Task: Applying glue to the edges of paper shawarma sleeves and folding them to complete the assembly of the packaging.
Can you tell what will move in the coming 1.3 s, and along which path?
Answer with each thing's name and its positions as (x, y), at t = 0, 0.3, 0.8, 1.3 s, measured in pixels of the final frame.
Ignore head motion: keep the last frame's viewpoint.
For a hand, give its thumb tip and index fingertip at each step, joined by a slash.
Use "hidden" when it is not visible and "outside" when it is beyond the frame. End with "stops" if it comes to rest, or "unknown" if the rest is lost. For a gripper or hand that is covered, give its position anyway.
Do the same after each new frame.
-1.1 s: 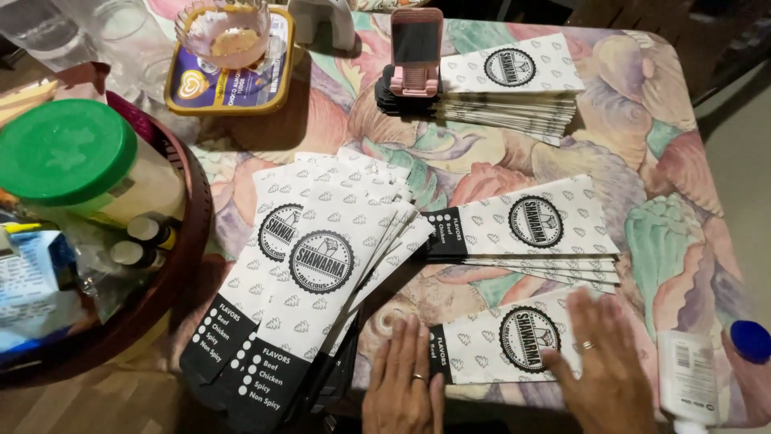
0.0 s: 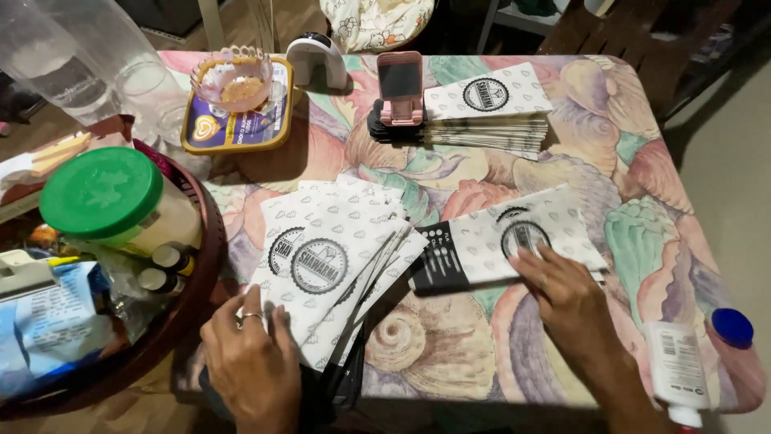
white and black shawarma sleeve: (508, 246) (504, 230) stops
white and black shawarma sleeve: (307, 289) (522, 327) stops
white glue bottle with red tip: (676, 366) (676, 366) (716, 371) (629, 369)
left hand: (281, 308)/(258, 291) (440, 356)/(447, 333) (466, 362)/(481, 351) (447, 370)/(454, 341)
right hand: (527, 289)/(513, 260) (571, 368)/(559, 343) (722, 393)/(714, 372) (628, 380)/(668, 364)

